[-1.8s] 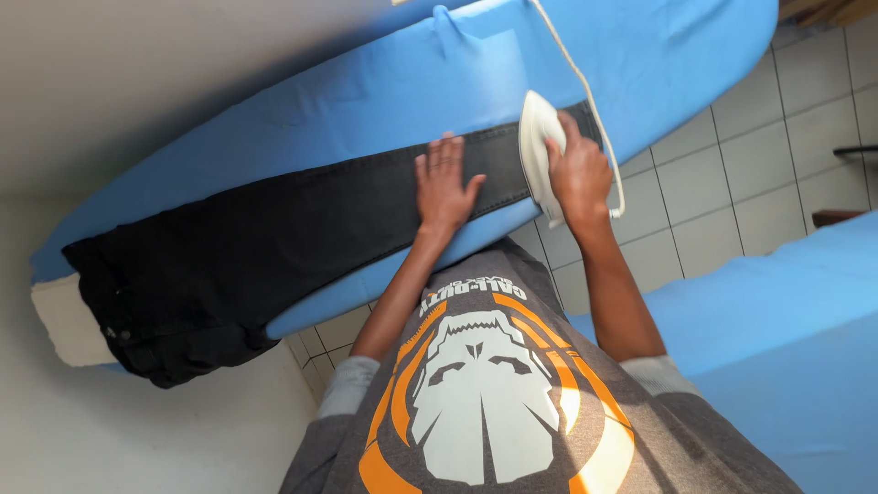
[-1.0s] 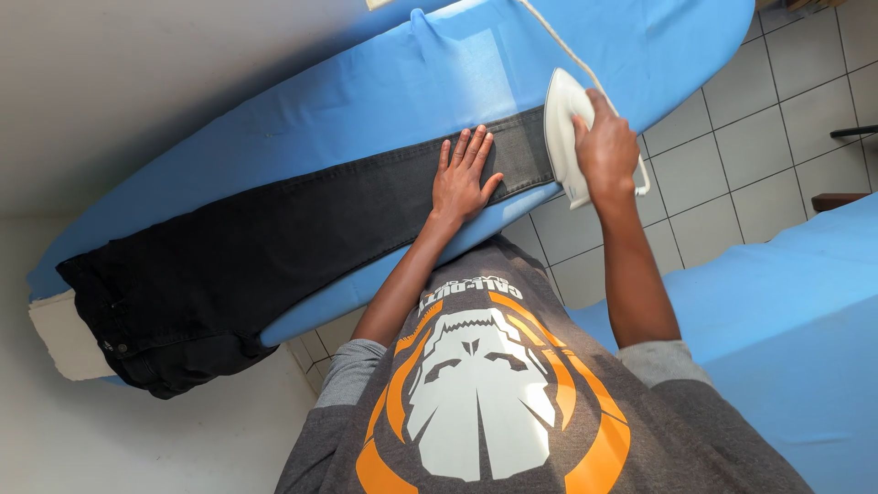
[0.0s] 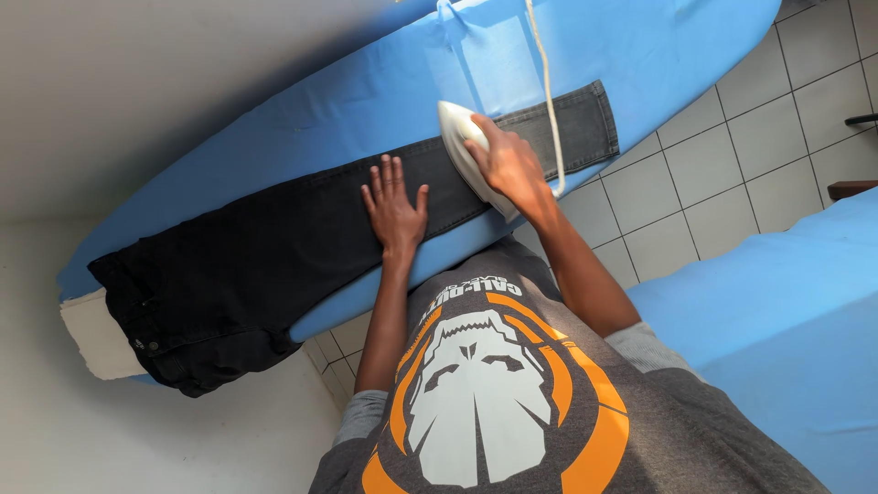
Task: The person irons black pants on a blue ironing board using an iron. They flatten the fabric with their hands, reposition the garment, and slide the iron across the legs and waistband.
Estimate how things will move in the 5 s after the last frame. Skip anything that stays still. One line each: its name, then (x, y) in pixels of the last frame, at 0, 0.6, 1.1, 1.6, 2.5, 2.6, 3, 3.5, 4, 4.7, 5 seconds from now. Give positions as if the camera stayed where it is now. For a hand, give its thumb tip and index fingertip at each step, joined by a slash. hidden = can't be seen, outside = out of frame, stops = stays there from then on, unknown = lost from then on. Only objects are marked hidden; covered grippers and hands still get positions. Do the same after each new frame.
white corded iron: (473, 156) (444, 177) (510, 133) (513, 147) (602, 106) (602, 119) (527, 157) (482, 186) (587, 137) (424, 189) (394, 194)
left hand: (425, 185)/(394, 158) (390, 188)/(356, 164) (401, 185)/(361, 162) (477, 164)/(461, 127) (495, 164)/(482, 130) (495, 164)/(481, 130) (475, 166)/(449, 138) (397, 179)/(363, 164) (391, 185)/(355, 168) (370, 190)/(337, 167) (316, 202)/(282, 180)
right hand: (467, 143)/(475, 113) (436, 175)/(436, 143) (507, 121)/(522, 90) (514, 136)/(520, 107) (604, 85)/(617, 55) (599, 100)/(608, 70) (524, 144)/(531, 116) (473, 188)/(471, 160) (586, 118)/(599, 91) (418, 180)/(424, 150) (390, 185)/(392, 153)

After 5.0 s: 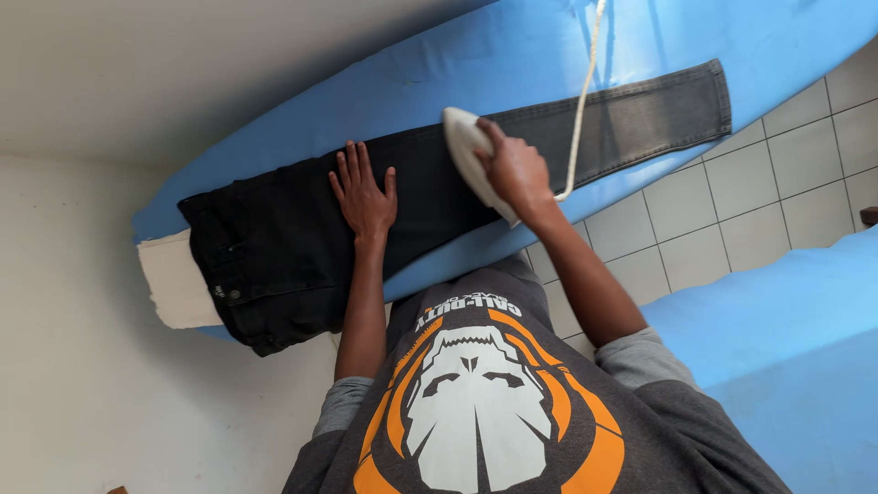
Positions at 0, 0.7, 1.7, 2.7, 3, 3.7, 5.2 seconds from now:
white corded iron: (479, 161) (492, 152) (451, 187) (527, 172) (460, 190) (493, 154) (706, 109)
left hand: (391, 167)/(359, 143) (354, 170)/(322, 150) (371, 161)/(337, 143) (458, 170)/(435, 139) (399, 178)/(371, 153) (396, 174)/(364, 153) (566, 134)/(540, 107)
right hand: (477, 151)/(481, 118) (486, 130)/(497, 106) (447, 185)/(448, 156) (525, 162)/(531, 135) (456, 190)/(458, 162) (492, 150)/(490, 119) (712, 95)/(721, 61)

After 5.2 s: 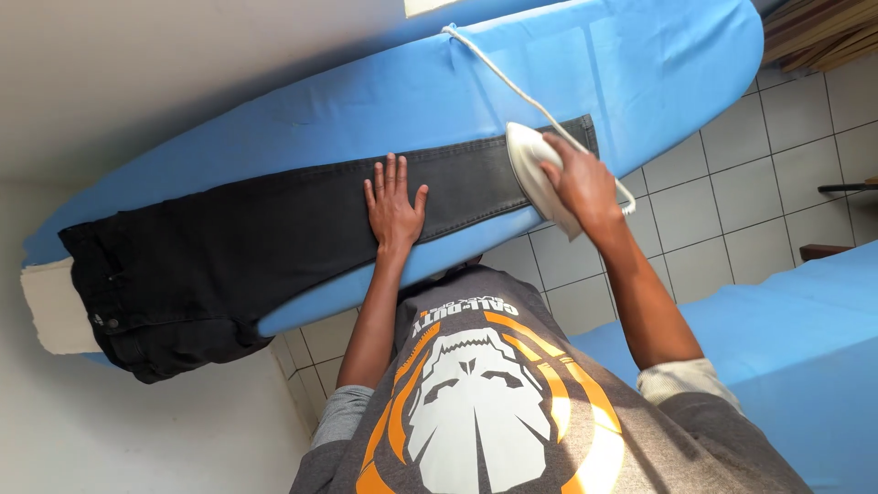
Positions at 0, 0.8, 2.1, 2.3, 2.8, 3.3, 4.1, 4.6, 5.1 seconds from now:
white corded iron: (540, 176) (591, 143) (395, 215) (365, 192) (301, 231) (250, 195) (240, 283) (223, 260) (324, 251)
right hand: (543, 164)/(551, 133) (593, 128)/(606, 100) (389, 204)/(399, 177) (359, 176)/(370, 151) (297, 227)/(295, 198) (238, 185)/(238, 155) (236, 294)/(229, 265) (216, 262)/(215, 233) (322, 250)/(326, 218)

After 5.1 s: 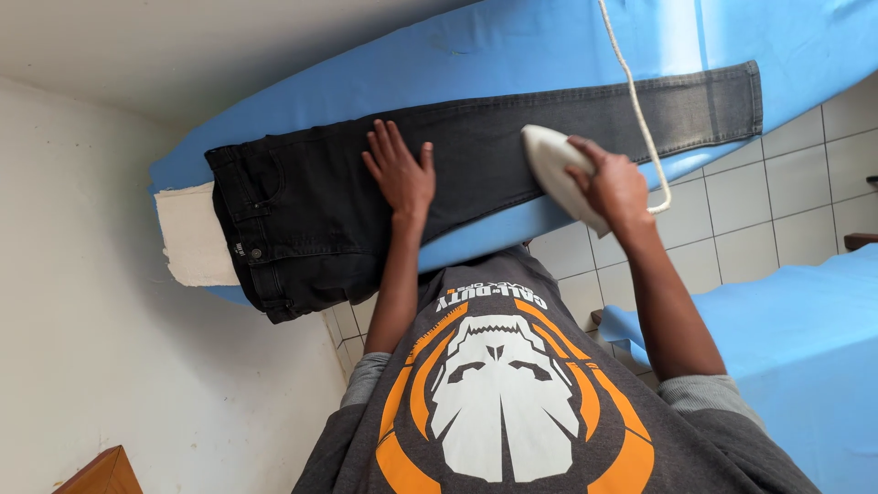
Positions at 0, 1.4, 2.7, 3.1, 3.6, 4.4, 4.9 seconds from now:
white corded iron: (564, 173) (479, 125) (609, 132) (683, 91) (732, 126) (786, 125) (784, 96)
left hand: (430, 142)/(396, 120) (406, 150)/(378, 128) (536, 138)/(507, 106) (609, 122)/(575, 90) (629, 125)/(604, 89) (622, 117)/(593, 89) (619, 119)/(591, 91)
right hand: (565, 170)/(570, 138) (475, 110)/(482, 79) (615, 132)/(614, 100) (686, 80)/(700, 49) (736, 127)/(742, 91) (792, 121)/(812, 85) (791, 87)/(809, 54)

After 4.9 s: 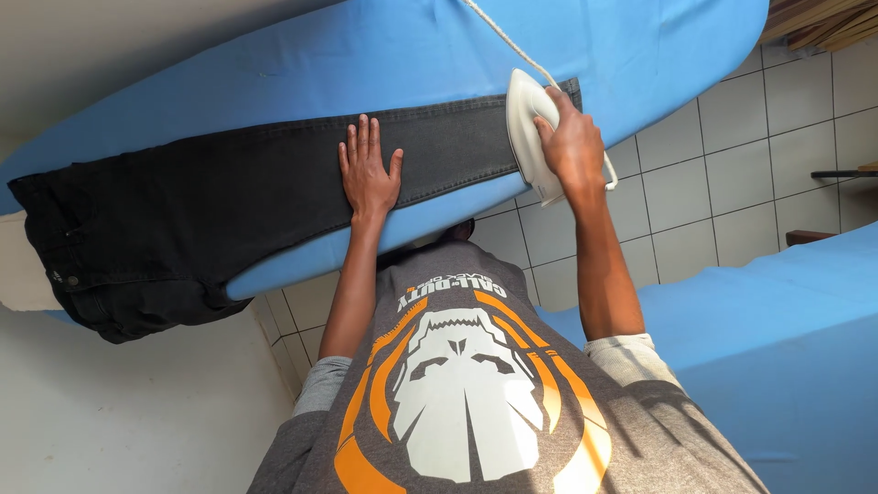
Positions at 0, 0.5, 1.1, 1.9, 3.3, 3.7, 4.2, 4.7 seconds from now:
white corded iron: (534, 132) (451, 183) (412, 193) (300, 233) (144, 285) (132, 301) (105, 277) (110, 271)
left hand: (400, 150)/(373, 122) (376, 160)/(350, 133) (308, 187)/(279, 167) (231, 217)/(203, 194) (113, 225)/(82, 202) (94, 227)/(74, 203) (86, 223)/(79, 200) (84, 223)/(74, 199)
right hand: (535, 124)/(550, 92) (450, 196)/(449, 162) (413, 205)/(401, 174) (303, 245)/(285, 216) (146, 298)/(133, 269) (135, 317)/(115, 290) (106, 288)/(95, 255) (113, 279)/(99, 248)

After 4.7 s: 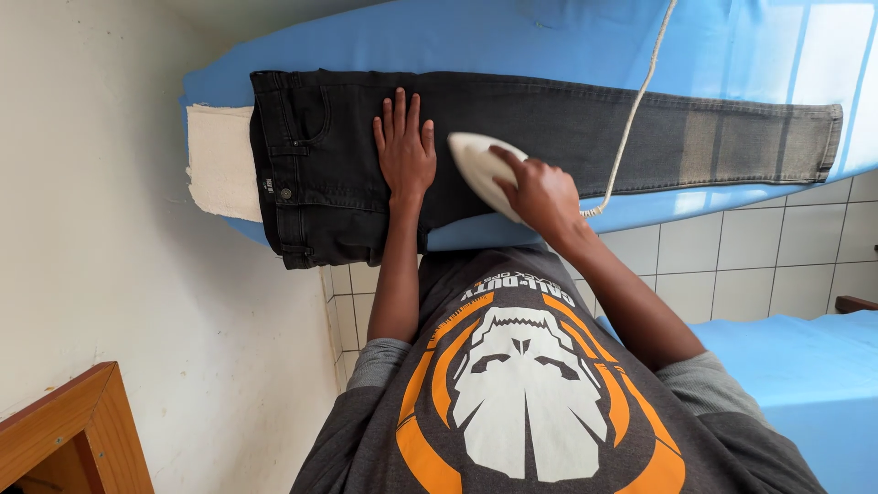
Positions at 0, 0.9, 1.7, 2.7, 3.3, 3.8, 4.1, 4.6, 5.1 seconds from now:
white corded iron: (492, 173) (543, 128) (627, 138) (776, 142) outside outside outside outside outside
left hand: (431, 121)/(414, 95) (447, 116)/(413, 89) (554, 141)/(533, 95) (638, 133)/(614, 94) (642, 132)/(615, 96) (645, 130)/(618, 93) (646, 127)/(618, 92) (644, 122)/(614, 90) (717, 152)/(683, 123)
right hand: (494, 182)/(491, 147) (546, 117)/(557, 83) (630, 129)/(645, 94) (780, 143)/(797, 109) outside outside outside outside outside

